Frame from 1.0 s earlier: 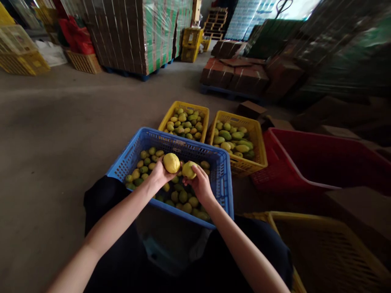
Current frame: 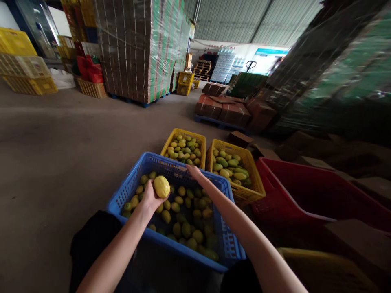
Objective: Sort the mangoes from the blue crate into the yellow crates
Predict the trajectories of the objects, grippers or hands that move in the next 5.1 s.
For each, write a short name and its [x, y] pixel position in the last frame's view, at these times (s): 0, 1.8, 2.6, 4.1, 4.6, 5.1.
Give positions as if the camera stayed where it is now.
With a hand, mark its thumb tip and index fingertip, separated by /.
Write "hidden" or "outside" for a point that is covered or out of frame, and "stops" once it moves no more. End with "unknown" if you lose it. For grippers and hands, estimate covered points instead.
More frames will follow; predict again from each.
yellow mango with green tip: hidden hidden hidden [159, 176] [157, 175] [177, 175]
right hand: [185, 166]/[184, 172] [191, 242]/[189, 235] [190, 235]/[185, 234] unknown

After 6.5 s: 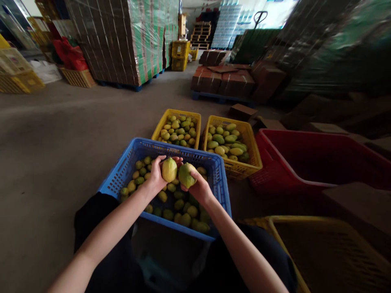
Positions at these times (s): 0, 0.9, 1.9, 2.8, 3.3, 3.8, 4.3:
yellow mango with green tip: [169, 169] [168, 171] [173, 181] [175, 175] [170, 186] [176, 185] [189, 180]
mottled green-yellow mango: [187, 175] [189, 173] [191, 185] [190, 173] [178, 169] [168, 162] [172, 173]
left hand: [166, 157]/[177, 154] [168, 160]/[172, 157] [176, 166]/[179, 170] [168, 161]/[179, 160] [172, 161]/[180, 164] [162, 151]/[167, 152] [172, 160]/[180, 167]
right hand: [190, 170]/[184, 168] [193, 169]/[186, 165] [200, 176]/[186, 173] [196, 166]/[190, 164] [165, 192]/[169, 174] [170, 191]/[176, 174] [176, 183]/[187, 171]

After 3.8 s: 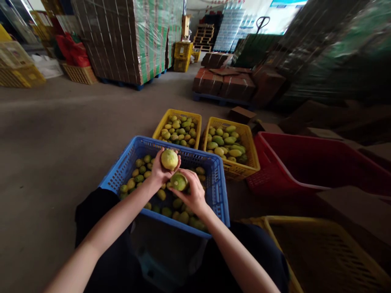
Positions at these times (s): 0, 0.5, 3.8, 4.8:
yellow mango with green tip: [178, 181] [191, 178] [187, 188] [211, 195]
mottled green-yellow mango: [170, 160] [174, 170] [173, 180] [186, 185]
left hand: [165, 149]/[169, 150] [174, 157]/[182, 164] [170, 168]/[177, 167] [183, 165]/[194, 178]
right hand: [172, 188]/[178, 171] [178, 180]/[189, 169] [190, 172]/[187, 177] [220, 186]/[209, 183]

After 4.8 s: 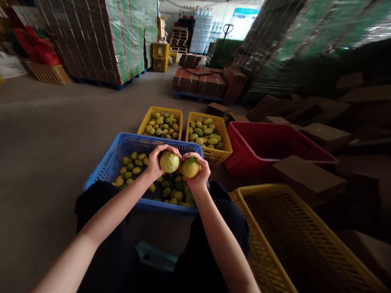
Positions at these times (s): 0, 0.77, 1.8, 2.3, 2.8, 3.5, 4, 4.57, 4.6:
yellow mango with green tip: [190, 168] [188, 171] hidden hidden [142, 245] [186, 167] [185, 170] [177, 163] [177, 163]
mottled green-yellow mango: [169, 161] [167, 160] [160, 153] [161, 154] [156, 152] [171, 162] [170, 166] [164, 158] [164, 158]
left hand: [166, 146]/[175, 154] [164, 143]/[171, 152] [155, 146]/[158, 139] [156, 146]/[159, 139] [152, 146]/[155, 139] [170, 147]/[176, 155] [171, 150]/[178, 159] [160, 152]/[163, 151] [160, 153]/[163, 152]

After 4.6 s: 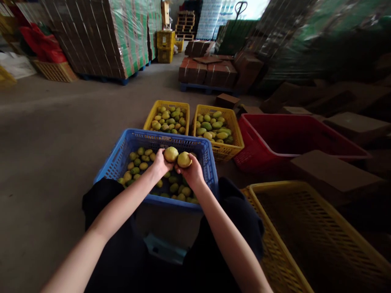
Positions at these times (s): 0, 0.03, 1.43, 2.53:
yellow mango with green tip: [185, 160] [184, 160] [195, 155] [182, 153]
left hand: [166, 149]/[170, 148] [166, 149]/[170, 148] [165, 144]/[173, 139] [173, 150]/[180, 143]
right hand: [188, 154]/[183, 156] [188, 153]/[183, 157] [201, 150]/[195, 148] [172, 163]/[175, 153]

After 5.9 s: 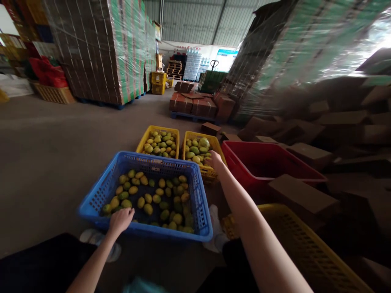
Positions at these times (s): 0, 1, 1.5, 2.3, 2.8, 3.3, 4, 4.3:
ridged yellow mango: hidden [157, 196] [142, 189] [108, 173] [76, 163] [82, 159] [155, 155] [169, 156]
right hand: [208, 147]/[205, 149] [177, 196]/[178, 191] [177, 198]/[179, 193] [163, 219]/[164, 216] [144, 199]/[144, 195] [140, 196]/[141, 188] [182, 168]/[175, 167] [185, 168]/[179, 172]

